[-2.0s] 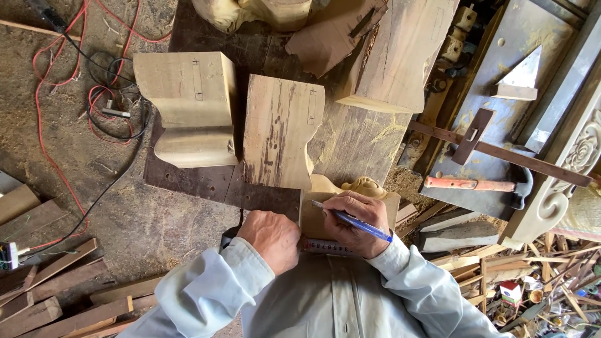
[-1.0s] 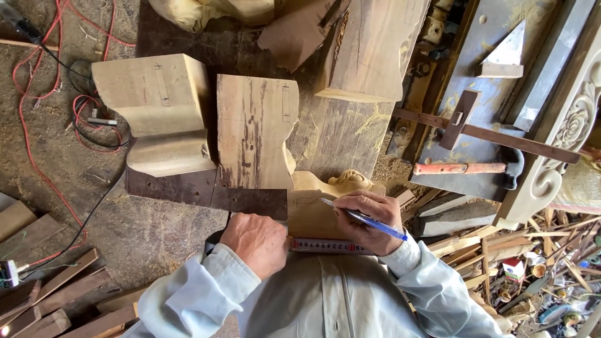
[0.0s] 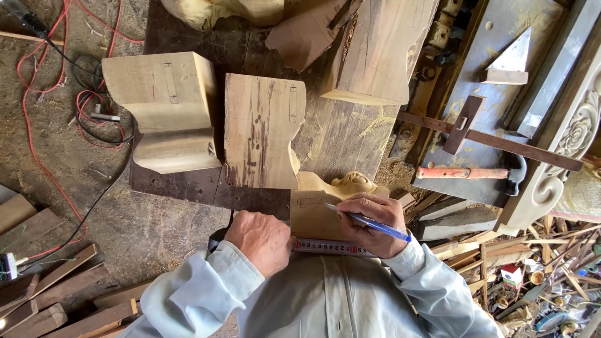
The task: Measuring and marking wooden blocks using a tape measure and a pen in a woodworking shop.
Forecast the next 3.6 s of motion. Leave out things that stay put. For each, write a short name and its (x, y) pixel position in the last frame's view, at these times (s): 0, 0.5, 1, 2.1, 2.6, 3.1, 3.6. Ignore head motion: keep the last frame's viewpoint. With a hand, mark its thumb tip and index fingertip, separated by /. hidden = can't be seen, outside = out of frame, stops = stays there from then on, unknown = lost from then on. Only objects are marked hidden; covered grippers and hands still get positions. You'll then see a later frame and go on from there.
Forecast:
blue ballpoint pen: (370, 223) (369, 223) (361, 227) (342, 224) (374, 230) (367, 227) (441, 229)
blue tape measure: (300, 245) (301, 245) (300, 244) (299, 244) (300, 245) (299, 244) (281, 242)
left hand: (283, 241)/(271, 250) (281, 242)/(271, 251) (279, 243)/(271, 251) (280, 243)/(274, 252) (280, 245)/(272, 252) (279, 244)/(271, 252) (260, 246)/(234, 258)
right hand: (337, 211)/(337, 210) (337, 211)/(336, 209) (327, 218)/(324, 212) (310, 210)/(310, 209) (340, 216)/(337, 212) (338, 210)/(337, 210) (418, 212)/(410, 205)

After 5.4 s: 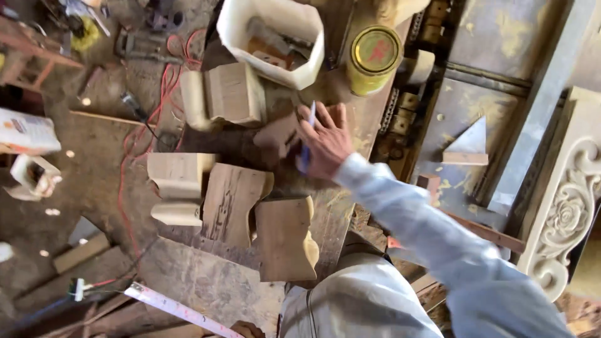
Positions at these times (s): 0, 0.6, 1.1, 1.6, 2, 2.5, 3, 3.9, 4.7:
blue ballpoint pen: (307, 141) (350, 166) (383, 296) (275, 293) (346, 322) (291, 272) (292, 271) (289, 269) (294, 260)
blue tape measure: (193, 316) (265, 301) (260, 276) (171, 324) (244, 269) (245, 259) stops
carved wooden leg block: (324, 155) (337, 158) (362, 269) (262, 275) (263, 270) stops
left hand: (244, 335)/outside (265, 279)/(276, 296) (264, 254)/(272, 270) (181, 304)/(184, 318) (233, 262)/(218, 272) (236, 253)/(221, 265) stops
right hand: (297, 158)/(298, 126) (333, 186)/(345, 155) (352, 304)/(370, 287) (272, 301)/(266, 293) (341, 292)/(326, 280) (267, 261)/(267, 252) (270, 260)/(270, 253) (263, 259)/(264, 257) (268, 257)/(269, 255)

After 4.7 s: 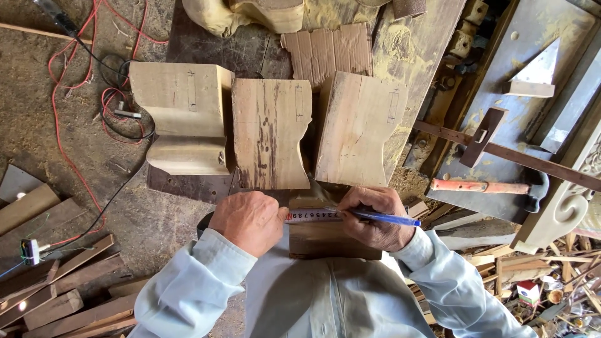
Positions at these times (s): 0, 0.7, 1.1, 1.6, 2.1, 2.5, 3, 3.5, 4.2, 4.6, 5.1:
blue ballpoint pen: (380, 217) (381, 217) (371, 223) (370, 221) (343, 226) (340, 223) (355, 235) (338, 231) (337, 234) (337, 232) (371, 237)
blue tape measure: (297, 216) (297, 216) (297, 216) (296, 216) (294, 217) (294, 217) (305, 252) stops
left hand: (291, 209)/(263, 229) (290, 211)/(263, 228) (290, 210)/(263, 229) (292, 207)/(264, 230) (277, 213)/(266, 228) (268, 217)/(266, 226) (288, 246)/(278, 265) (278, 254)/(279, 264) (280, 256)/(281, 264) (279, 256)/(280, 267) (277, 253)/(274, 267)
right hand: (341, 214)/(342, 212) (342, 215)/(342, 212) (334, 217)/(334, 215) (335, 215)/(334, 214) (310, 217)/(307, 217) (307, 217)/(306, 216) (322, 226)/(318, 226) (309, 219)/(308, 220) (309, 221)/(307, 222) (310, 218)/(308, 222) (340, 222)/(341, 222)

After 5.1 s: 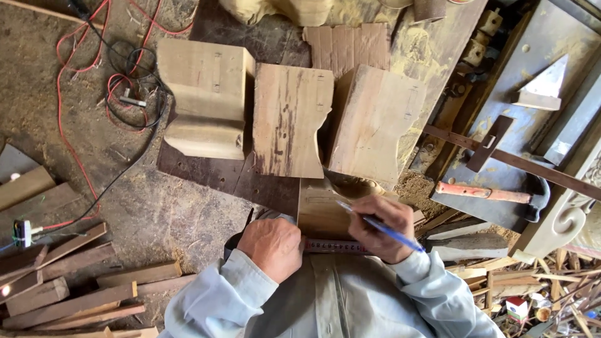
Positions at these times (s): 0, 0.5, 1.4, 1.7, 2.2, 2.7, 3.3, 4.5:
blue ballpoint pen: (383, 228) (379, 226) (380, 228) (378, 228) (433, 253) (423, 243) (359, 286) (379, 261)
blue tape measure: (313, 245) (315, 246) (316, 245) (315, 246) (314, 249) (274, 269) (275, 286) (285, 256)
carved wooden leg block: (336, 208) (336, 208) (336, 208) (336, 208) (336, 208) (342, 220) (326, 225) (325, 238)
left hand: (284, 242)/(281, 255) (282, 244)/(281, 254) (287, 243)/(284, 254) (287, 243)/(282, 255) (304, 238)/(281, 254) (280, 262)/(277, 276) (298, 266)/(290, 278) (289, 222)/(293, 235)
right hand: (353, 212)/(354, 212) (350, 209)/(351, 210) (349, 212)/(350, 213) (350, 210)/(350, 213) (401, 234)/(388, 213) (390, 257)/(411, 236) (320, 288)/(357, 277) (383, 278)/(374, 245)

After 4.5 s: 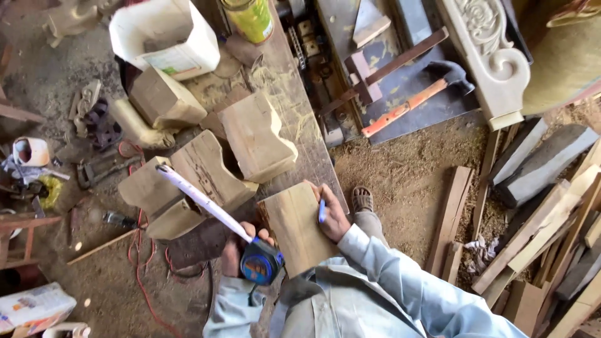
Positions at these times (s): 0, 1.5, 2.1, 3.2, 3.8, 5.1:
blue ballpoint pen: (322, 209) (301, 231) (339, 163) (295, 191) (297, 202) (282, 216)
blue tape measure: (257, 255) (250, 308) (280, 249) (275, 235) (271, 235) (268, 236)
carved wooden leg block: (296, 228) (286, 218) (282, 195) stops
left hand: (242, 230)/(250, 236) (224, 291)/(245, 291) (261, 255)/(263, 268) (261, 235)/(261, 249) (259, 234)/(257, 250) (258, 232)/(253, 249)
right hand: (321, 216)/(319, 203) (288, 263)/(288, 216) (323, 155)/(313, 146) (274, 201)/(271, 199) (276, 215)/(277, 214) (262, 228)/(260, 226)

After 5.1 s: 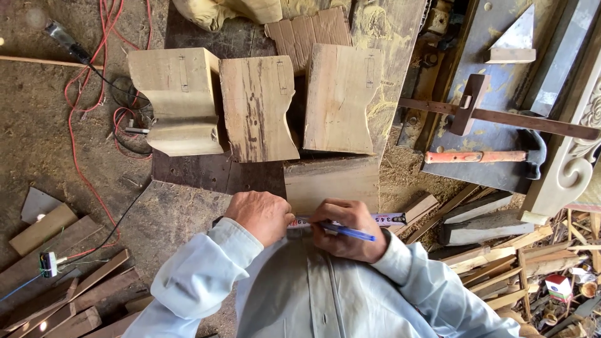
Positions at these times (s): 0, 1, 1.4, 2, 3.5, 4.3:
blue ballpoint pen: (344, 230) (337, 229) (338, 229) (338, 231) (334, 232) (361, 231)
blue tape measure: (300, 223) (297, 223) (297, 222) (291, 241) stops
left hand: (292, 215)/(275, 225) (275, 221)/(272, 229) (275, 219)/(273, 230) (269, 236)/(267, 247) (271, 233)/(270, 244) (274, 238)/(268, 248)
right hand: (312, 228)/(312, 225) (304, 224)/(306, 223) (305, 227)/(306, 223) (308, 226)/(309, 222) (306, 227)/(306, 224) (332, 223)/(333, 224)

